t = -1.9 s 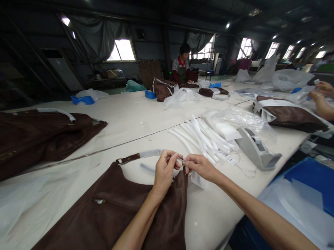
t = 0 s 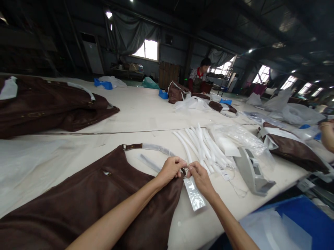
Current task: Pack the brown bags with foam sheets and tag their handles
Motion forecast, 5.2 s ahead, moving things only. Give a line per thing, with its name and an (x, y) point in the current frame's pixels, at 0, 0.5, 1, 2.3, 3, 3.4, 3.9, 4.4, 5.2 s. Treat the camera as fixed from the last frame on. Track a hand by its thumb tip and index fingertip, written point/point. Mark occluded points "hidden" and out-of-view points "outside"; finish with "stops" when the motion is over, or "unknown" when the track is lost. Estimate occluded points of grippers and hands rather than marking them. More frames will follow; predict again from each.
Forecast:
brown leather shoulder bag: (107, 205) (111, 187) (109, 183) (107, 170) (104, 175) (105, 177) (107, 178) (106, 199) (111, 195)
white hang tag in plastic sleeve: (194, 194) (186, 188) (192, 180) (187, 159) (179, 168) (179, 166) (180, 160) (181, 164) (218, 185)
left hand: (190, 162)/(188, 166) (187, 159)/(186, 163) (180, 152)/(178, 157) (179, 152)/(180, 147) (183, 160)/(187, 154) (181, 159)/(187, 152) (179, 159)/(183, 153) (177, 155)/(178, 154) (181, 158)/(180, 171)
right hand: (189, 164)/(189, 170) (187, 191)/(188, 174) (191, 177)/(195, 181) (190, 153)/(185, 158) (174, 163)/(172, 164) (179, 161)/(179, 161) (187, 156)/(187, 161) (186, 173)/(188, 160) (209, 178)/(210, 180)

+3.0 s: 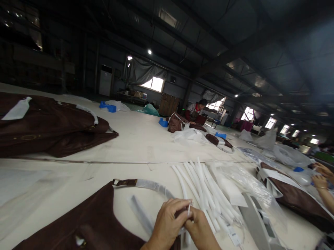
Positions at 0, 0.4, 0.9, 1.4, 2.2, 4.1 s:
brown leather shoulder bag: (89, 233) (89, 235) (91, 238) outside outside outside
white hang tag in plastic sleeve: (185, 226) (185, 223) (186, 213) (188, 218) outside (192, 248)
left hand: (190, 212)/(193, 203) (187, 210)/(193, 200) (184, 210)/(189, 201) (183, 205)/(184, 203) (186, 208)/(183, 228) (158, 195)/(154, 193)
right hand: (179, 216)/(175, 218) (186, 215)/(184, 212) (194, 206)/(193, 213) (193, 234)/(195, 212) (222, 244)/(221, 247) outside/(193, 248)

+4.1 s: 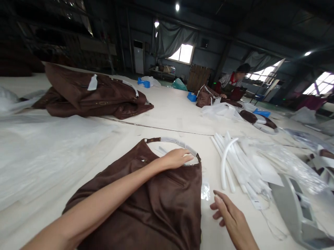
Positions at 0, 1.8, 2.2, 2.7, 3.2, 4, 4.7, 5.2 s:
brown leather shoulder bag: (146, 205) (154, 186) (162, 181) (165, 168) (153, 182) (139, 190) (147, 181) (143, 191)
small white foam sheet: hidden hidden hidden hidden (270, 168) (213, 182) (216, 178) (211, 178)
left hand: (185, 151)/(182, 149) (211, 161)/(206, 162) (216, 157)/(210, 161) (210, 168)/(205, 172) (208, 168)/(205, 173) (208, 170)/(209, 170) (201, 162)/(191, 156) (204, 156)/(201, 166)
right hand: (216, 198)/(211, 193) (203, 191)/(201, 186) (198, 183)/(193, 183) (261, 198)/(260, 187) (281, 169)/(279, 166) (215, 173)/(213, 174) (215, 171)/(211, 169) (217, 171)/(215, 170)

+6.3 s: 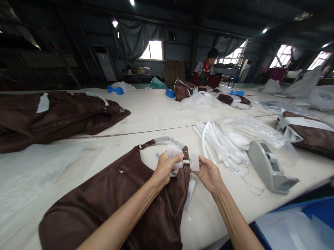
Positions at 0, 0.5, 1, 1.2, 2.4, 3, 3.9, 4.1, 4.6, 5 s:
brown leather shoulder bag: (123, 205) (120, 197) (121, 200) (120, 201) (123, 204) (122, 201) (126, 191) (124, 191) (125, 191) (126, 192)
small white foam sheet: (183, 158) (178, 160) (176, 162) (178, 160) (183, 160) (184, 160) (183, 162) (181, 161) (182, 164) (185, 162)
left hand: (186, 155)/(181, 154) (185, 155)/(180, 155) (175, 152)/(176, 156) (181, 155)/(186, 158) (192, 164)/(189, 159) (192, 164)/(191, 163) (187, 164)/(187, 163) (186, 166)/(186, 165) (187, 164)/(190, 163) (186, 157)/(192, 159)
right hand: (199, 157)/(192, 157) (188, 159)/(185, 165) (182, 160)/(182, 166) (182, 160)/(182, 168) (194, 161)/(192, 163) (198, 164)/(200, 167) (191, 161)/(185, 168) (188, 160)/(187, 170) (188, 161)/(183, 166) (187, 162)/(183, 169)

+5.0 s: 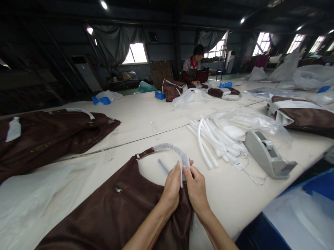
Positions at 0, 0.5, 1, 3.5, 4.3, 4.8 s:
brown leather shoulder bag: (123, 215) (116, 238) (115, 240) (143, 194) (134, 207) (134, 205)
small white foam sheet: (184, 167) (186, 174) (187, 179) (201, 177) (202, 178) (204, 178)
left hand: (183, 162)/(190, 162) (185, 161)/(194, 169) (183, 164)/(189, 173) (203, 170)/(201, 175) (203, 170)/(202, 178) (207, 175)/(206, 179)
right hand: (185, 167)/(183, 175) (188, 179)/(185, 179) (186, 165)/(189, 170) (289, 180)/(294, 194) (205, 178)/(212, 186) (212, 180)/(215, 187)

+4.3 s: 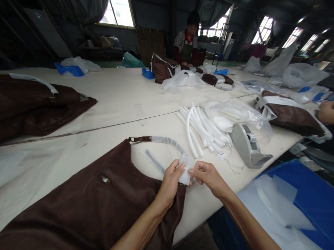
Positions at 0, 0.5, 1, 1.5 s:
brown leather shoulder bag: (104, 205) (105, 203) (111, 194) (108, 196)
right hand: (189, 170)/(195, 177) (195, 173)/(198, 178) (186, 169)/(186, 174) (180, 169)/(182, 166)

